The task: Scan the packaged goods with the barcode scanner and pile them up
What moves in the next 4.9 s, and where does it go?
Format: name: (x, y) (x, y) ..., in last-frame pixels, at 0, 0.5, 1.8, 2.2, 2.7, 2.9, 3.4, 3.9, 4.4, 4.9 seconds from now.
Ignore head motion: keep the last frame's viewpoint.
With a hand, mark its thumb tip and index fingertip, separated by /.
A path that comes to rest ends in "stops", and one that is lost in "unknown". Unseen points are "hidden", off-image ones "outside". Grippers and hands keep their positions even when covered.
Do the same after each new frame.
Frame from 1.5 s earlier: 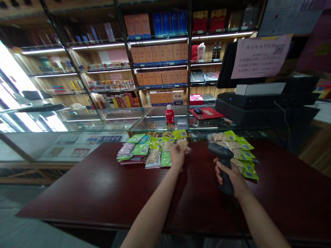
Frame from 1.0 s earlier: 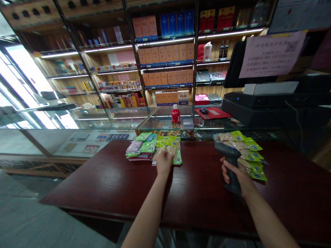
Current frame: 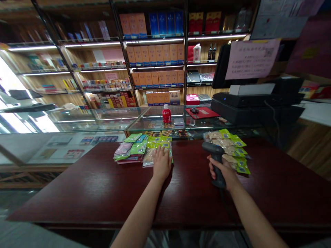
dark gray barcode scanner: (216, 159) (241, 162) (246, 160) (220, 154) (217, 158) (218, 158) (220, 158) (220, 161) stops
green and clear snack packet: hidden (213, 136) (209, 135) (189, 141) (185, 142) (185, 142) (186, 142) (164, 140) (154, 145) (153, 143)
left hand: (171, 157)/(170, 151) (203, 148)/(204, 142) (207, 140)/(202, 138) (192, 149)/(188, 148) (187, 152)/(185, 149) (186, 152)/(185, 151) (188, 152)/(185, 149) (168, 145)/(167, 144) (155, 146)/(152, 143) (168, 152)/(167, 148)
right hand: (209, 158)/(209, 158) (231, 160)/(231, 159) (235, 158)/(235, 157) (212, 153)/(212, 152) (211, 159)/(210, 159) (211, 160)/(211, 160) (213, 159)/(212, 158) (212, 160)/(212, 159) stops

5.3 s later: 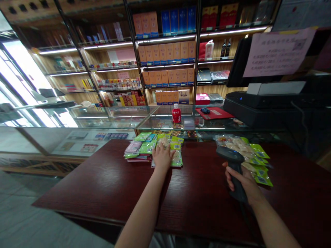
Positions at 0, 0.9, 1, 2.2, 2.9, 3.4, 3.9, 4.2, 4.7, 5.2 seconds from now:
dark gray barcode scanner: (234, 167) (234, 166) (239, 167) (304, 184) (272, 171) (235, 162) (238, 163) (238, 164) stops
green and clear snack packet: hidden hidden hidden (237, 139) (208, 138) (195, 140) (195, 140) (195, 141) (183, 138) (177, 142)
left hand: (174, 151)/(170, 145) (182, 148)/(175, 140) (191, 148)/(184, 139) (244, 147)/(241, 138) (208, 146)/(204, 143) (196, 149)/(192, 147) (196, 150)/(192, 148) (196, 150)/(193, 147) (184, 145)/(181, 142) (171, 146)/(168, 143)
right hand: (226, 167)/(225, 165) (225, 165)/(226, 164) (229, 166)/(230, 165) (289, 178)/(287, 177) (259, 167)/(256, 165) (228, 162)/(227, 161) stops

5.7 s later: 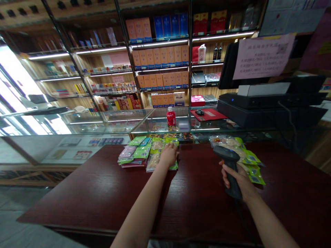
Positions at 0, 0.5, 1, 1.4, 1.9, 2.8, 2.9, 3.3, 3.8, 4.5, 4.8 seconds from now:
dark gray barcode scanner: (230, 166) (229, 166) (228, 165) (241, 171) (291, 191) (293, 191) (293, 192) (285, 189) (231, 175) (232, 174) (237, 174)
green and clear snack packet: hidden hidden hidden hidden (231, 139) (234, 140) (234, 140) (226, 138) (198, 150) stops
left hand: (177, 152)/(177, 148) (184, 152)/(180, 150) (185, 152)/(181, 145) (202, 154)/(202, 147) (235, 151)/(234, 146) (234, 156)/(234, 141) (234, 155)/(235, 140) (223, 150)/(220, 143) (198, 160)/(194, 156) stops
right hand: (222, 165)/(221, 164) (221, 164)/(221, 163) (220, 164)/(220, 163) (232, 170)/(232, 167) (277, 186)/(273, 183) (280, 185)/(276, 183) (280, 185)/(276, 183) (271, 184)/(267, 179) (221, 175)/(222, 169) (221, 173)/(223, 171) (230, 173)/(228, 170)

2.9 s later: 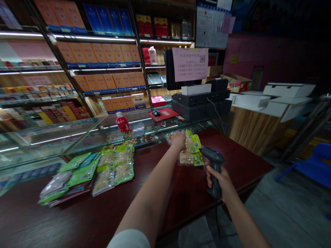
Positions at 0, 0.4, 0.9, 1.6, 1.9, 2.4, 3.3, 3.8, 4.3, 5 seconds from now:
dark gray barcode scanner: (214, 167) (209, 167) (175, 171) (174, 171) (179, 168) (181, 170) (181, 174) stops
green and clear snack packet: (183, 137) (175, 138) (153, 155) (151, 156) (151, 156) (151, 158) (90, 188) (96, 185) (101, 184) (101, 184)
left hand: (184, 150)/(184, 137) (174, 148)/(171, 143) (155, 166)/(151, 163) (154, 166)/(150, 164) (154, 166)/(150, 163) (153, 168)/(150, 165) (100, 188)/(97, 182) (115, 185)/(115, 174) (112, 185)/(114, 174) (114, 185)/(111, 172)
right hand: (207, 166)/(207, 164) (200, 168)/(201, 164) (165, 175)/(169, 168) (165, 173)/(170, 170) (173, 170)/(174, 167) (176, 171)/(175, 168) (175, 175)/(174, 171) stops

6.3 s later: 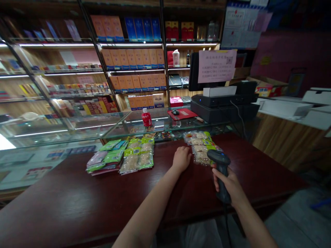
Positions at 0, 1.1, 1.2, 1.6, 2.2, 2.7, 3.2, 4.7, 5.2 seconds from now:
dark gray barcode scanner: (221, 170) (212, 166) (207, 163) (197, 158) (193, 162) (193, 161) (196, 160) stops
green and clear snack packet: (203, 148) (180, 149) (175, 149) (169, 148) (170, 147) (165, 145) (165, 145) (132, 152) (131, 152)
left hand: (190, 154)/(190, 151) (173, 151)/(168, 153) (169, 152)/(164, 152) (164, 152)/(159, 151) (166, 151)/(163, 152) (170, 154)/(164, 151) (171, 153)/(165, 151) (134, 154)/(130, 155) (134, 152)/(130, 152)
right hand: (212, 169)/(214, 167) (203, 165)/(205, 163) (198, 162)/(200, 160) (192, 158)/(191, 156) (189, 162)/(187, 160) (190, 162)/(188, 160) (192, 163)/(190, 161) stops

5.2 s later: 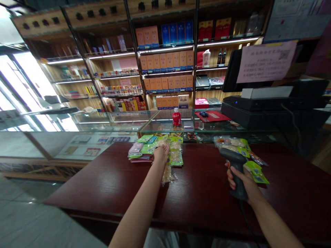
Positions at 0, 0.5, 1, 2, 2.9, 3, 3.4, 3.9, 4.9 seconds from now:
dark gray barcode scanner: (236, 167) (235, 168) (235, 168) (235, 170) (264, 181) (277, 188) (295, 193) (268, 181) (228, 164)
green and clear snack packet: (168, 173) (168, 173) (165, 167) (163, 176) (161, 170) stops
green and clear snack packet: hidden hidden hidden hidden (239, 156) (239, 156) (243, 161) (207, 144) (194, 147)
left hand: (166, 145)/(163, 145) (170, 150)/(169, 145) (176, 172)/(161, 157) (154, 183)/(160, 174) (219, 169)/(222, 163) (227, 165)/(228, 161) (239, 170)/(234, 158) (208, 153)/(204, 148) (198, 154)/(194, 153)
right hand: (230, 167)/(227, 165) (229, 167)/(227, 165) (229, 168)/(226, 166) (229, 169)/(226, 167) (250, 178)/(251, 176) (261, 181)/(261, 180) (279, 188)/(277, 185) (256, 177)/(254, 174) (222, 164)/(222, 164)

